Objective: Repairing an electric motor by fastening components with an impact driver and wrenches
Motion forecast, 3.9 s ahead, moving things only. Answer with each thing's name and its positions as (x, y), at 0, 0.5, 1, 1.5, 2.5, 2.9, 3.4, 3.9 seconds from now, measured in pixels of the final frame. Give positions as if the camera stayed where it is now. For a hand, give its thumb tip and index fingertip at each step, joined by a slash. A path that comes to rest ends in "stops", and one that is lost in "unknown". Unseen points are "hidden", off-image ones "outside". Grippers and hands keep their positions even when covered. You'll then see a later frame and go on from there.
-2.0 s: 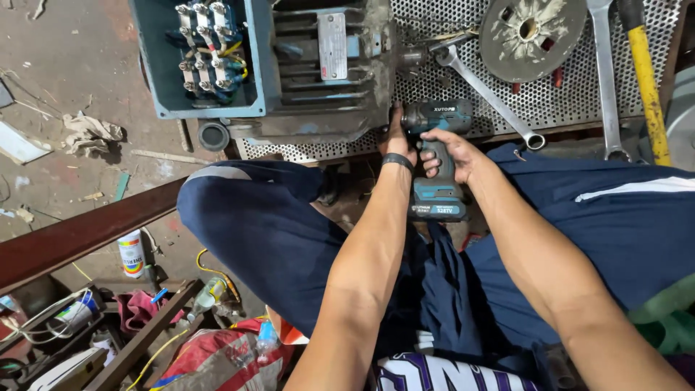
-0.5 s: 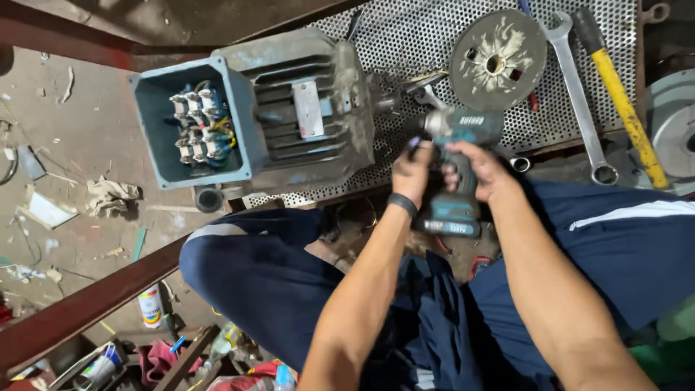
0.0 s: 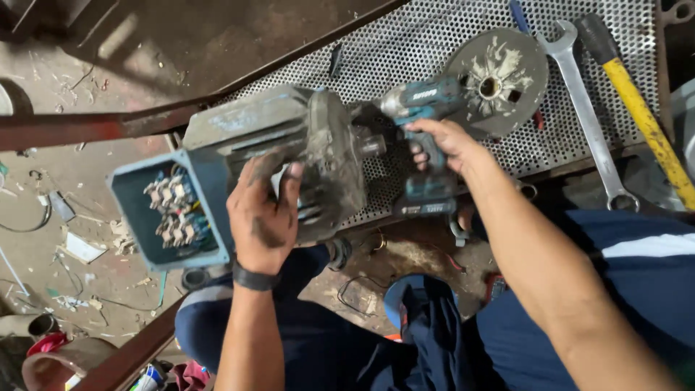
teal cordless impact driver: (428, 141) (401, 137) (406, 134) (403, 131) (421, 134) (475, 76) (617, 47) (627, 50)
round grey motor fan disc: (493, 85) (493, 85) (493, 85) (493, 85) (493, 85) (493, 85) (493, 85) (524, 107)
left hand: (293, 164)/(288, 156) (345, 65)/(337, 62) (387, 85)/(367, 100) (400, 91)/(380, 105) (363, 107)/(357, 105) (353, 124)/(349, 121) (372, 91)/(362, 96) (338, 89)/(307, 65)
right hand: (410, 127)/(416, 131) (393, 131)/(393, 147) (390, 133)/(391, 141) (388, 136)/(385, 142) (413, 134)/(412, 137) (457, 71)/(460, 72) (606, 59)/(612, 48) (476, 59)/(499, 64)

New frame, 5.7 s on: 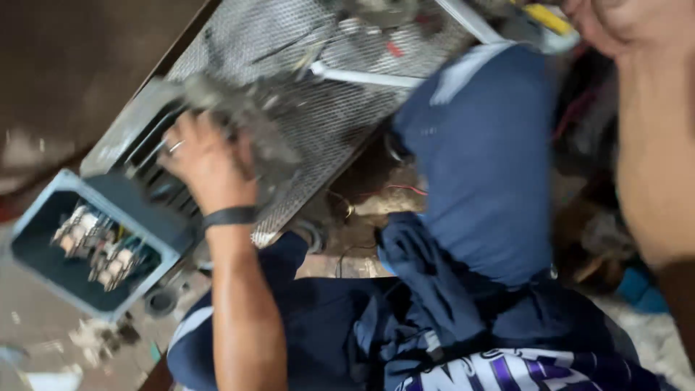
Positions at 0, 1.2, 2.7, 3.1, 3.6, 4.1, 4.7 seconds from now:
grey electric motor with blue terminal box: (163, 185) (174, 193) (151, 213) (148, 216) (146, 218) stops
left hand: (240, 142)/(215, 123) (230, 153)/(190, 147) (231, 142)/(191, 126) (221, 145)/(189, 129) (215, 149)/(187, 130) stops
right hand: outside (456, 169)/(454, 167) (230, 108)/(248, 117) (229, 115)/(235, 107) (229, 116)/(229, 98) (223, 113)/(236, 108) (234, 137)/(222, 115)

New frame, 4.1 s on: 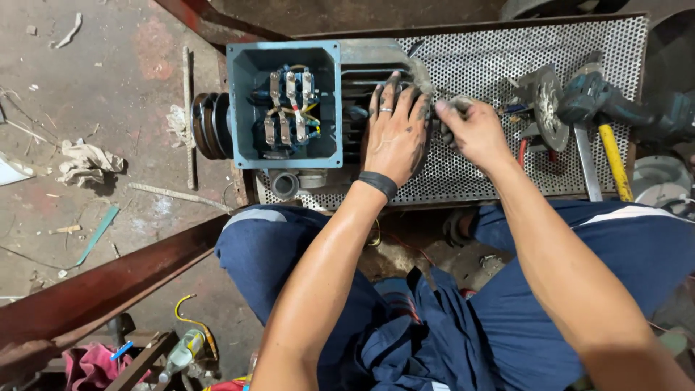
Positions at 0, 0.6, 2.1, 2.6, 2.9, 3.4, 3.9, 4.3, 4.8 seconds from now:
grey electric motor with blue terminal box: (331, 112) (333, 111) (344, 116) (348, 118) (369, 128) (335, 112) (323, 113) (323, 110) (321, 116)
left hand: (425, 119)/(427, 93) (426, 118)/(427, 94) (421, 123)/(422, 94) (425, 120)/(423, 95) (433, 146)/(454, 102) (264, 69)/(251, 48) (268, 67)/(253, 46) (276, 62)/(258, 45) (272, 64)/(261, 53)
right hand: (443, 106)/(442, 110) (436, 124)/(440, 106) (551, 253)/(555, 254) unknown

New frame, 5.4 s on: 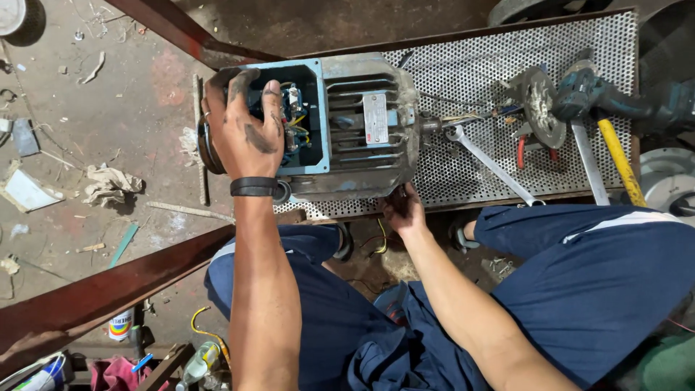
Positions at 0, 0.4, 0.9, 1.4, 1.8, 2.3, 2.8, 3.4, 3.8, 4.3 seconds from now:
left hand: (272, 83)/(256, 74) (273, 79)/(254, 73) (269, 82)/(255, 77) (270, 86)/(255, 78) (272, 93)/(257, 75) (421, 161)/(412, 118) (480, 189)/(508, 151) (419, 204)/(442, 158) (275, 133)/(258, 124) (248, 129)/(224, 124)
right hand: (407, 182)/(392, 183) (410, 178)/(392, 179) (413, 176)/(404, 184) (410, 179)/(402, 187) (418, 177)/(401, 184) (435, 173)/(420, 168) (436, 171)/(424, 167) (422, 180)/(414, 175) (419, 178)/(420, 176) (411, 179)/(409, 178)

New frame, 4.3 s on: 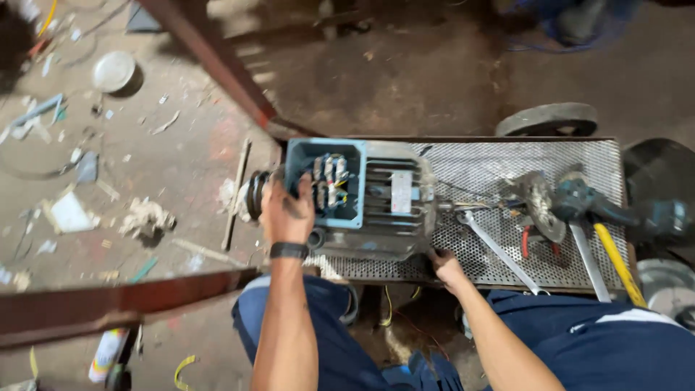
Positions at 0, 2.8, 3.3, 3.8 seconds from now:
grey electric motor with blue terminal box: (354, 195) (370, 180) stops
left hand: (307, 179)/(287, 173) (263, 167)/(256, 169) (286, 159)/(278, 159) (289, 158)/(277, 161)

